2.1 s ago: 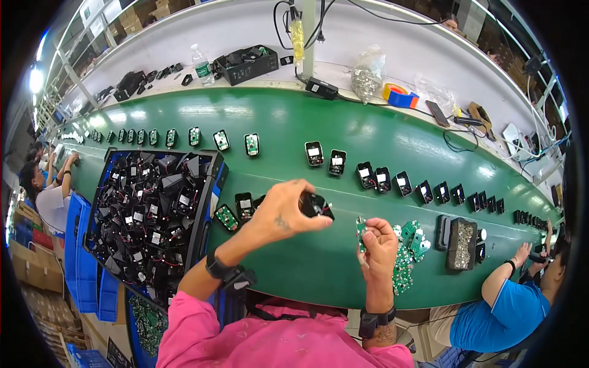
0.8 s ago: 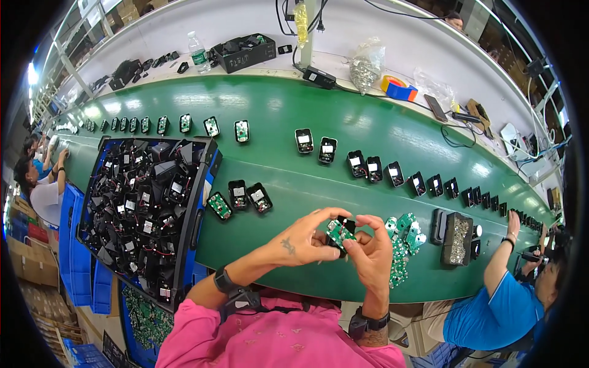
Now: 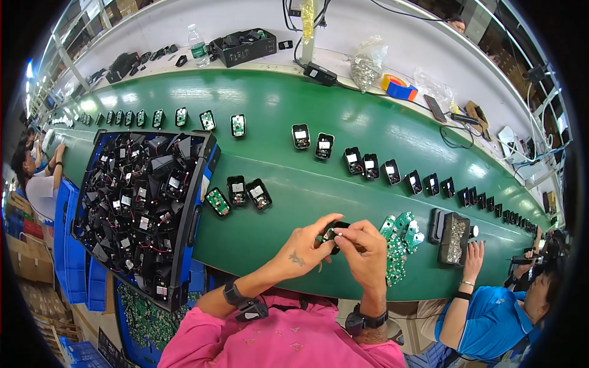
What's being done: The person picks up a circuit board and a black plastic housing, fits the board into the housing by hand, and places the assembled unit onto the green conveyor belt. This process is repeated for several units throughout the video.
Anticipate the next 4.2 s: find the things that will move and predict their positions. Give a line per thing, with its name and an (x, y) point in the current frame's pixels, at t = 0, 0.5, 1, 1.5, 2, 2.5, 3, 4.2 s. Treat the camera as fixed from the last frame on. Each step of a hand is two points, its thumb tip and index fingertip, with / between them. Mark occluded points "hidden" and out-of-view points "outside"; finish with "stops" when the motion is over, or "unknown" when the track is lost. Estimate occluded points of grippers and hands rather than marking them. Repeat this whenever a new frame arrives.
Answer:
black plastic housing: (336, 232) (338, 226) (340, 233) (344, 229) (326, 235) (324, 231) (328, 233) (291, 163)
green circuit board: (331, 236) (340, 235) (340, 244) (340, 239) (326, 242) (326, 249) (327, 243) (292, 163)
left hand: (332, 243)/(338, 216) (333, 243)/(335, 207) (328, 252)/(342, 216) (325, 246)/(338, 215) (317, 253)/(320, 223) (309, 245)/(316, 222) (303, 243)/(319, 222) (284, 165)/(288, 146)
right hand: (339, 240)/(338, 231) (351, 240)/(346, 239) (343, 253)/(347, 252) (338, 248)/(340, 248) (328, 246)/(331, 244) (323, 246)/(324, 256) (321, 243)/(325, 249) (314, 219)/(319, 202)

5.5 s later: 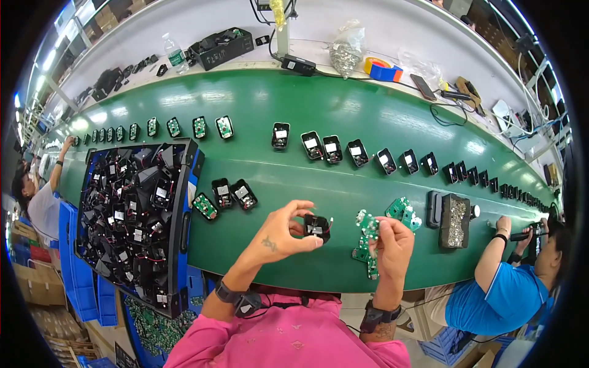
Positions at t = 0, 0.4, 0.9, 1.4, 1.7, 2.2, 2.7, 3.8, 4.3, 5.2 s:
black plastic housing: (317, 228) (316, 232) (320, 227) (321, 230) (314, 223) (311, 229) (310, 232) (286, 250) (249, 256) (244, 252)
green circuit board: (367, 225) (328, 250) (311, 241) (311, 239) (311, 235) (311, 245) (309, 247) (276, 268) (255, 269) (240, 254)
left hand: (316, 243)/(310, 206) (316, 255)/(312, 212) (321, 244)/(324, 211) (317, 248)/(327, 216) (314, 243)/(317, 211) (309, 252)/(319, 220) (310, 256)/(323, 223) (297, 264)/(292, 231) (277, 261)/(280, 239) (268, 250)/(271, 228)
right hand: (381, 221)/(371, 222) (344, 236)/(335, 239) (338, 231)/(341, 224) (324, 239)/(324, 236) (328, 239)/(323, 237) (325, 255)/(327, 256) (326, 257)/(326, 256) (293, 263)/(297, 259) (291, 256)/(301, 264) (287, 242)/(285, 220)

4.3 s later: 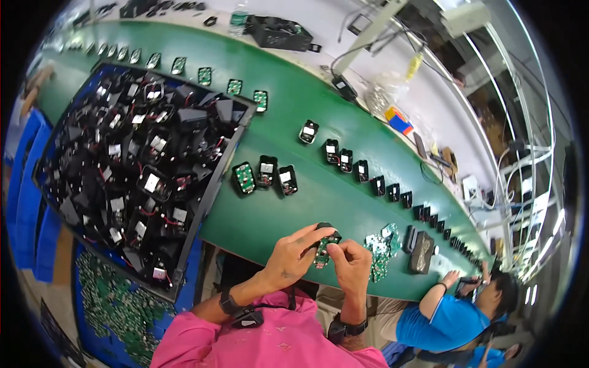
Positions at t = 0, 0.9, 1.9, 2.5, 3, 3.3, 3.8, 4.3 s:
black plastic housing: (326, 236) (314, 232) (261, 111) (255, 113) stops
green circuit board: (325, 249) (314, 233) (261, 111) (255, 113) stops
black plastic housing: (308, 132) (308, 132) (308, 132) (291, 127) (332, 209) (329, 227) (327, 226) (335, 228)
green circuit board: hidden hidden hidden (386, 239) (372, 231) (338, 242) (357, 236) (331, 234)
left hand: (314, 248)/(328, 228) (306, 237)/(311, 218) (251, 111)/(257, 97) (286, 141)/(301, 116) (335, 227)/(334, 191) (328, 246)/(332, 209) (328, 245)/(330, 206) (337, 246)/(338, 212)
right hand: (328, 246)/(332, 255) (320, 234)/(319, 214) (333, 217)/(334, 206) (386, 247)/(392, 243) (382, 234)/(376, 238) (354, 236)/(346, 240) (372, 233)/(366, 239) (341, 233)/(336, 239)

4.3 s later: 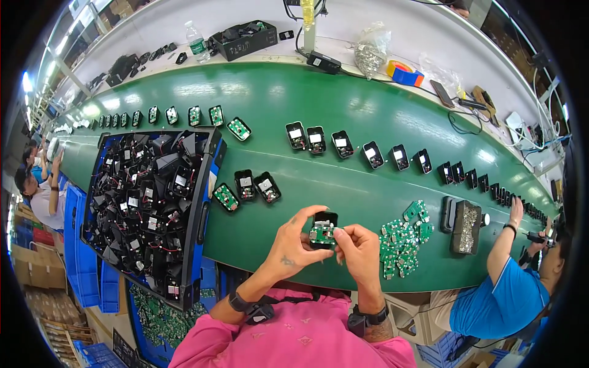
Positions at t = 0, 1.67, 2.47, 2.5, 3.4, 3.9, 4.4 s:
black plastic housing: (323, 228) (323, 221) (314, 247) (314, 249) (296, 226) (303, 214) (305, 208)
green circuit board: (323, 235) (329, 236) (322, 251) (322, 251) (305, 225) (307, 216) (308, 210)
left hand: (329, 248)/(324, 209) (321, 242)/(338, 218) (322, 258)/(320, 224) (322, 260)/(320, 226) (301, 230)/(306, 207) (305, 218)/(308, 202) (303, 211)/(309, 194)
right hand: (337, 231)/(334, 238) (331, 243)/(335, 244) (335, 248)/(334, 253) (332, 250)/(331, 256) (319, 223)/(329, 230) (317, 214)/(317, 196) (314, 208)/(314, 192)

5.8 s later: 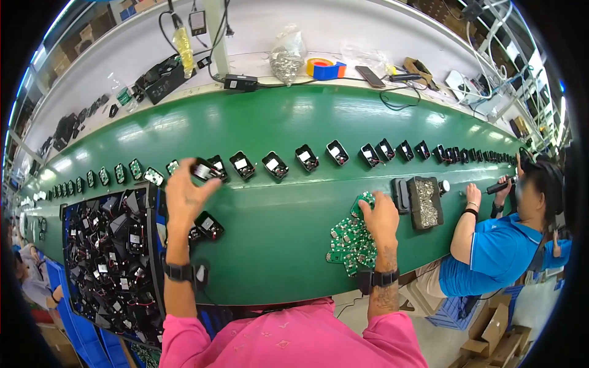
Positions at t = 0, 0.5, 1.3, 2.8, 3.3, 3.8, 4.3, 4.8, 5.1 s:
black plastic housing: (204, 171) (282, 248) (274, 239) (284, 244) (275, 241) (272, 244) (272, 245) (275, 247) (277, 249)
green circuit board: (366, 201) (364, 212) (335, 217) (278, 255) (276, 250) (272, 260) stops
left hand: (217, 185)/(196, 163) (281, 255)/(281, 241) (277, 245)/(280, 247) (283, 259)/(276, 231) (274, 257)/(263, 226) (269, 266)/(262, 231) (266, 267)/(260, 235) (268, 269)/(271, 240) (271, 269)/(274, 242)
right hand: (363, 206)/(374, 200) (366, 205)/(369, 196) (348, 216)/(347, 216) (281, 257)/(276, 253) (285, 253)/(283, 250) (280, 264)/(282, 266) stops

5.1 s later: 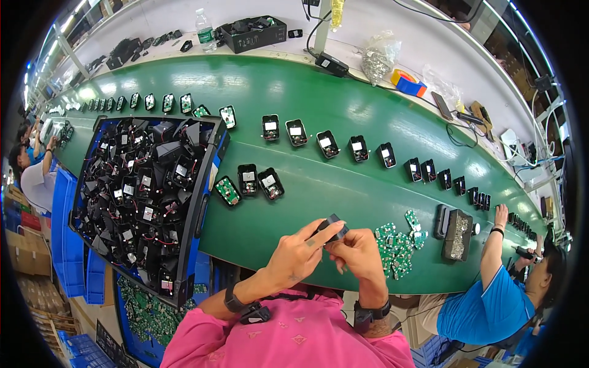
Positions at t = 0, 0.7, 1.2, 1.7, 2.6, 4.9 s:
black plastic housing: (333, 228) (322, 219) (326, 223) (328, 226) (325, 224) (248, 113)
green circuit board: (327, 237) (322, 231) (330, 233) (324, 246) (324, 225) (248, 113)
left hand: (320, 245)/(341, 219) (318, 235)/(323, 206) (321, 244)/(325, 208) (323, 235)/(330, 207) (316, 229)/(319, 210) (273, 153)/(264, 123)
right hand: (330, 244)/(327, 249) (328, 237)/(327, 238) (343, 232)/(343, 234) (333, 242)/(339, 253) (327, 226)/(329, 207) (302, 153)/(299, 116)

